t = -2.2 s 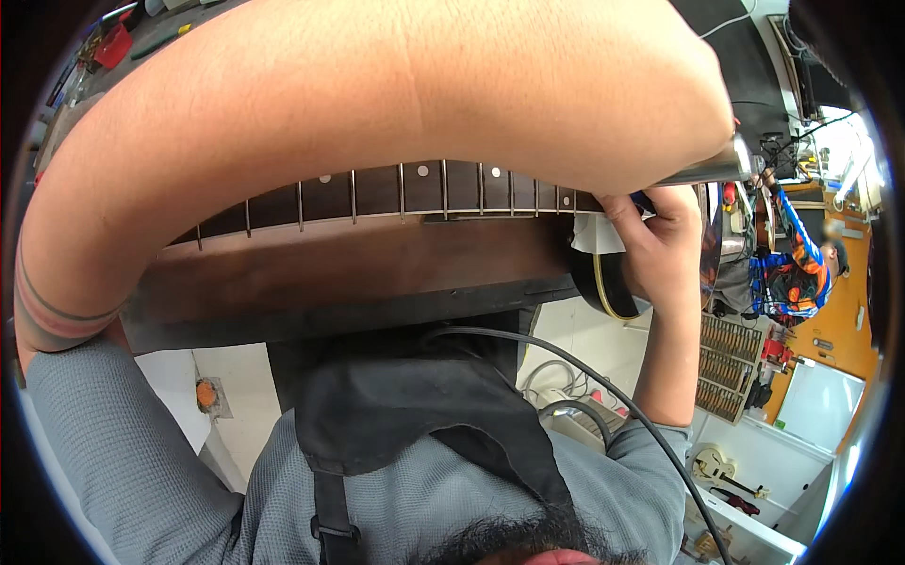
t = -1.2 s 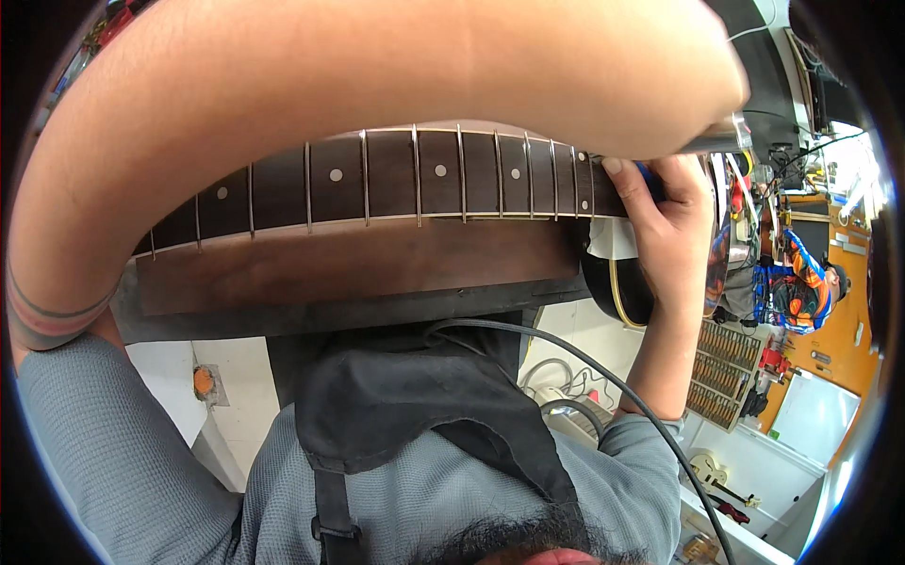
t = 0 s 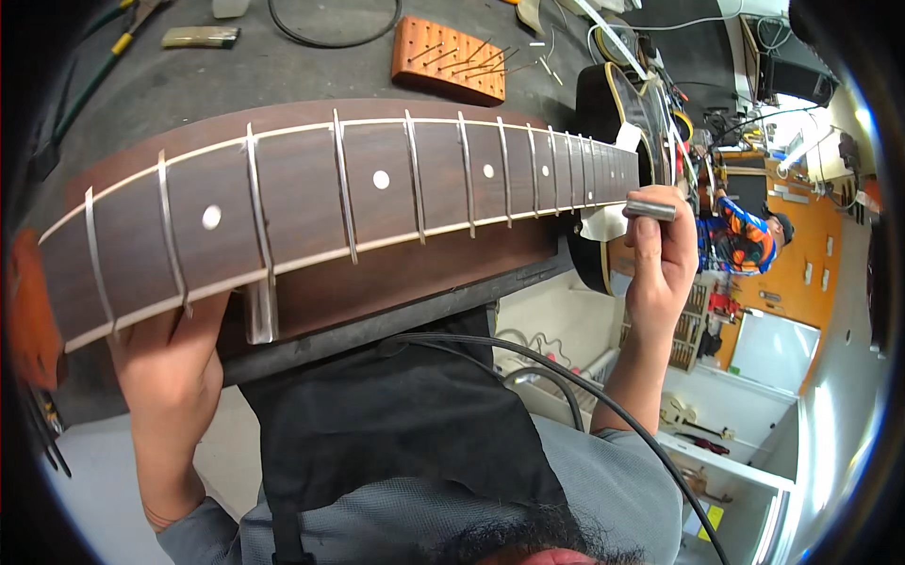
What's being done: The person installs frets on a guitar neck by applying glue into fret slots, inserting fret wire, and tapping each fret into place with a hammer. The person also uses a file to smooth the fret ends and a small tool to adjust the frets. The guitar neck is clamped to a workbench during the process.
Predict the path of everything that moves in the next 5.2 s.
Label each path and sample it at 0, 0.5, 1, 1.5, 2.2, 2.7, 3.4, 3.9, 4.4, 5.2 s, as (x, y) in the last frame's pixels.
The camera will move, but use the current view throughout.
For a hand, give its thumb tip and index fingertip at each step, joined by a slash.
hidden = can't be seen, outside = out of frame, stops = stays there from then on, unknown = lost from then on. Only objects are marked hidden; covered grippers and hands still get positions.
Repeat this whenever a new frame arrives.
white glue bottle with blue nozzle: (231, 7) (231, 7) (231, 7) (231, 7) (231, 7) (231, 7) (231, 7) (231, 7) outside outside
steel fret-setting tool with blue handle: (649, 210) (647, 215) (516, 300) hidden hidden hidden (448, 293) (600, 273) (629, 124) (602, 114)
left hand: (190, 326)/(210, 279) (161, 370)/(154, 335) (195, 288)/(202, 251) (133, 309)/(122, 248) (94, 368)/(78, 323) (100, 366)/(82, 322) (164, 364)/(149, 344) unknown
right hand: (639, 214)/(633, 198) (636, 220)/(630, 201) (506, 302)/(518, 267) (447, 308)/(428, 275) (470, 317)/(462, 287) (477, 310)/(471, 273) (460, 287)/(447, 271) (593, 279)/(605, 258) (629, 139)/(650, 105) (604, 132)/(622, 99)

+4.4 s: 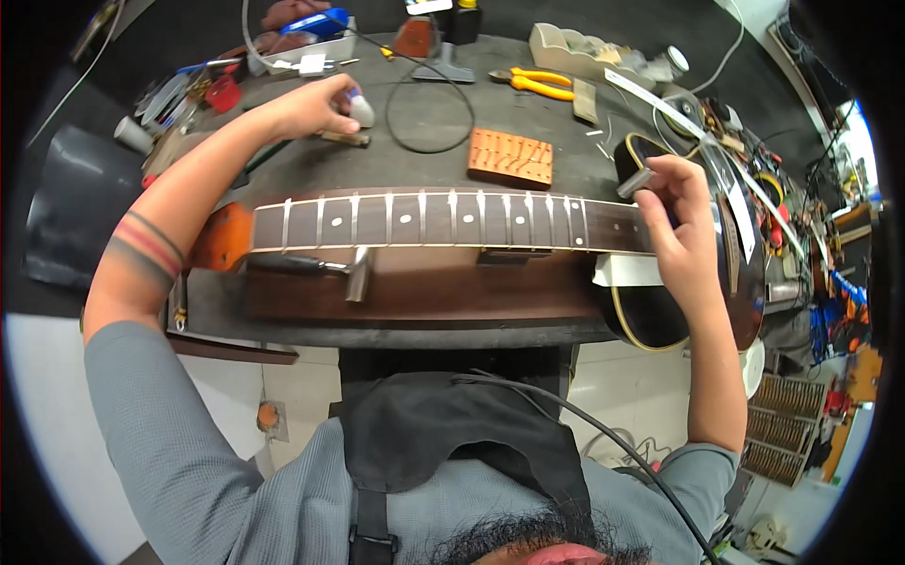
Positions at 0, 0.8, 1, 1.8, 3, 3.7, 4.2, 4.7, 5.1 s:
white glue bottle with blue nozzle: (361, 109) (454, 85) (468, 116) (513, 203) (514, 208) (512, 212) stops
steel fret-setting tool with blue handle: (635, 182) (614, 181) (612, 179) stops
left hand: (353, 127)/(356, 100) (420, 95)/(437, 72) (428, 101)/(454, 97) (514, 206)/(504, 186) (514, 214)/(507, 200) (510, 219)/(505, 205) (515, 219)/(509, 200) (521, 220)/(512, 202) (518, 225)/(509, 208)
right hand: (639, 196)/(648, 160) (621, 196)/(628, 162) (619, 192)/(625, 159) (618, 197)/(625, 164) stops

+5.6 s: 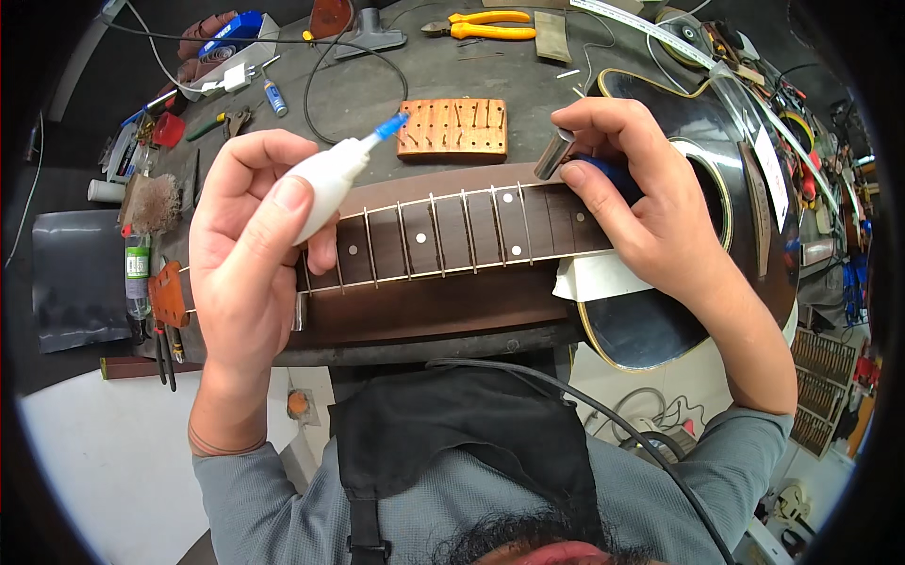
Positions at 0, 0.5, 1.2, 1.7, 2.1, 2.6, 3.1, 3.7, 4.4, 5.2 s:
small metal hammer with black handle: (300, 311) (300, 311) (300, 311) (300, 311) (300, 311) (304, 299) (334, 246) (563, 108) (583, 122) (596, 126)
white glue bottle with blue nozzle: (324, 184) (306, 173) (250, 137) (297, 134) (313, 155) stops
steel fret-setting tool with blue handle: (554, 154) (537, 160) (539, 164) (547, 166) (548, 168) (545, 167) (536, 161) (536, 172) (534, 181) (542, 176)
left hand: (289, 170)/(306, 139) (261, 161)/(289, 133) (226, 140)/(282, 89) (300, 147)/(321, 126) (278, 153)/(305, 115) (285, 322)/(284, 295) (285, 289)/(288, 253) (474, 107)/(505, 94) (474, 121)/(501, 108) (468, 144)/(476, 121)
right hand: (572, 172)/(566, 117) (546, 180)/(549, 149) (553, 173)/(570, 168) (560, 179)/(565, 166) (557, 179)/(569, 169) (559, 182)/(571, 171) (556, 175)/(575, 170) (557, 178)/(533, 145) (561, 186)/(541, 159) (566, 183)/(552, 164)

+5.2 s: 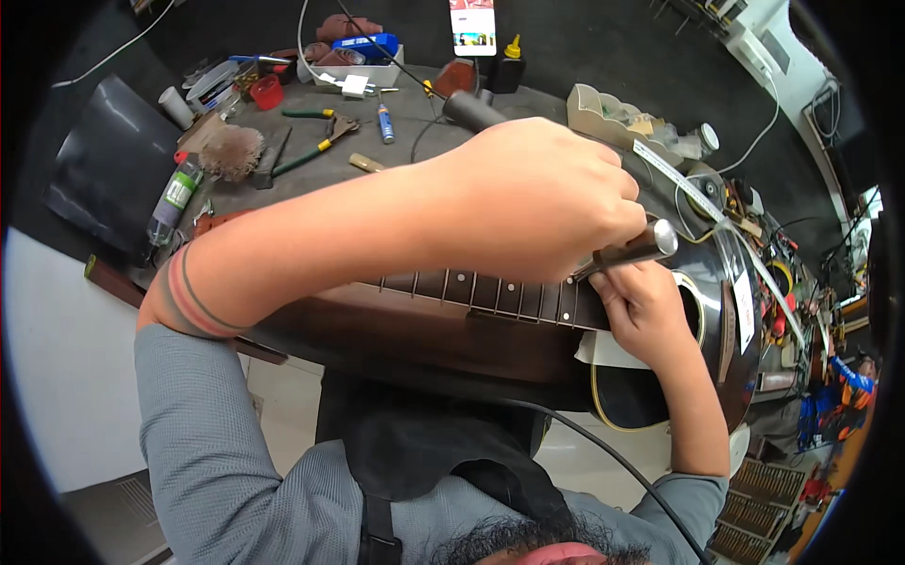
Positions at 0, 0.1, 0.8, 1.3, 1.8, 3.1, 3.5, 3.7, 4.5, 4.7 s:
small metal hammer with black handle: (632, 247) (619, 282) (403, 325) (386, 323) stops
steel fret-setting tool with blue handle: (585, 271) (585, 297) (591, 266) (587, 265) (587, 265) (596, 273) (597, 274) (597, 270) (679, 310) (660, 328)
left hand: (571, 236)/(584, 225) (525, 287)/(559, 260) (388, 336)/(422, 321) (381, 329)/(420, 314) (384, 330)/(424, 316) (343, 361)/(344, 350) (341, 360)/(343, 350) (340, 356)/(342, 347) (332, 383)/(336, 375) (324, 381)/(329, 373)
right hand: (600, 281)/(595, 265) (599, 279)/(606, 276) (597, 278)/(618, 282) (592, 279)/(611, 278) (594, 279)/(610, 278) (599, 285)/(608, 281) (598, 283)/(605, 278) (599, 281)/(612, 279) (671, 319)/(662, 308) (654, 335)/(649, 323)

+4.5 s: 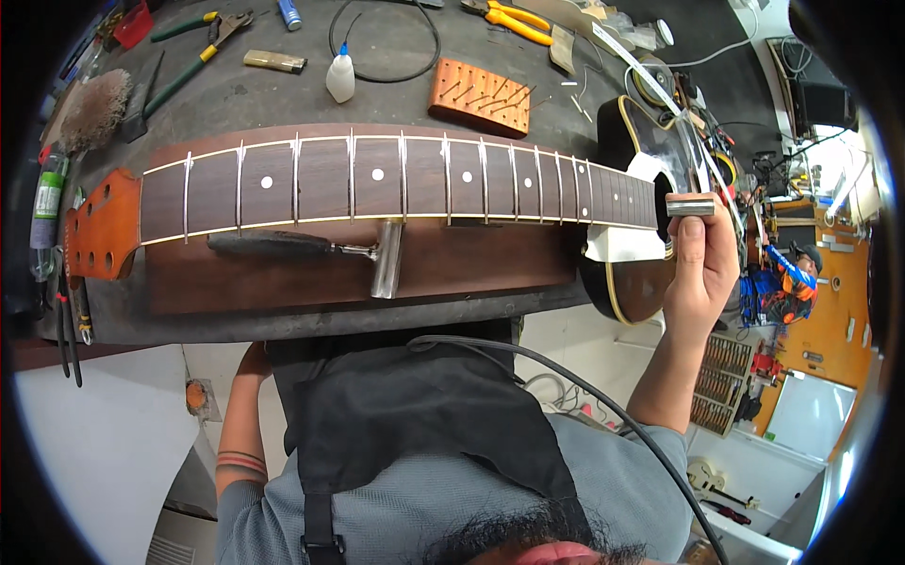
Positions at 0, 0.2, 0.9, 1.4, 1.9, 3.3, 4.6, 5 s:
small metal hammer with black handle: (318, 247) (318, 247) (368, 235) (590, 256) hidden (381, 232) (340, 251) (340, 251)
white glue bottle with blue nozzle: (341, 78) (341, 78) (341, 78) (341, 78) (341, 78) (341, 78) (337, 78) (462, 20)
steel fret-setting tool with blue handle: (690, 206) (669, 223) (621, 210) (611, 208) hidden (612, 218) (649, 215) (673, 224)
left hand: (272, 339)/(273, 327) (263, 340)/(265, 329) (323, 291)/(356, 246) (450, 331)/(486, 290) (670, 190)/(678, 165) (390, 287)/(409, 259) (325, 103)/(350, 65) (434, 67)/(416, 23)
right hand: (683, 215)/(670, 202) (664, 230)/(654, 217) (620, 220)/(618, 207) (616, 219)/(615, 204) (613, 227)/(617, 214) (608, 226)/(609, 214) (645, 224)/(647, 222) (671, 231)/(667, 231)

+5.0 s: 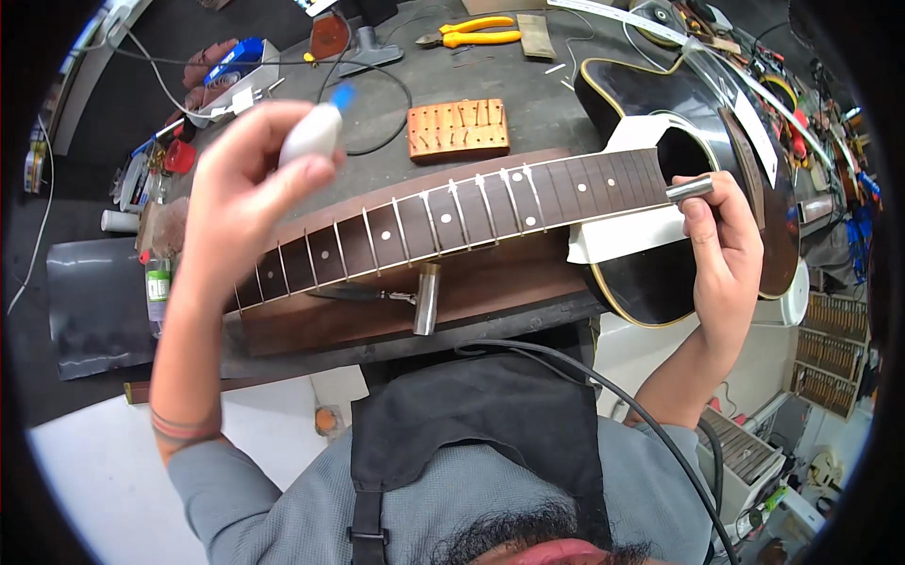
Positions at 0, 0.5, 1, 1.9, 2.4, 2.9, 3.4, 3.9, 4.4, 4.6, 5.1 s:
white glue bottle with blue nozzle: (312, 137) (416, 304) (417, 306) (421, 309) (421, 314) (425, 308) (424, 308) (426, 317) (274, 141) (271, 105) (298, 146)
steel fret-setting tool with blue handle: (689, 189) (660, 191) (661, 192) (663, 192) (662, 194) (663, 195) (662, 196) (662, 195) (616, 225) (588, 224) (569, 220)
left hand: (331, 168)/(324, 127) (451, 321)/(418, 271) (451, 320)/(419, 279) (455, 324)/(422, 281) (458, 329)/(423, 288) (455, 317)/(424, 287) (453, 314)/(422, 291) (464, 325)/(423, 306) (263, 165)/(269, 115) (265, 113)/(275, 88) (296, 160)/(301, 137)
right hand: (687, 199)/(684, 200) (665, 201)/(670, 205) (664, 203)/(668, 204) (665, 203)/(670, 207) (665, 204)/(668, 206) (665, 205)/(668, 207) (667, 207)/(668, 208) (666, 205)/(667, 208) (622, 235)/(629, 222) (594, 238)/(606, 225) (576, 232)/(586, 221)

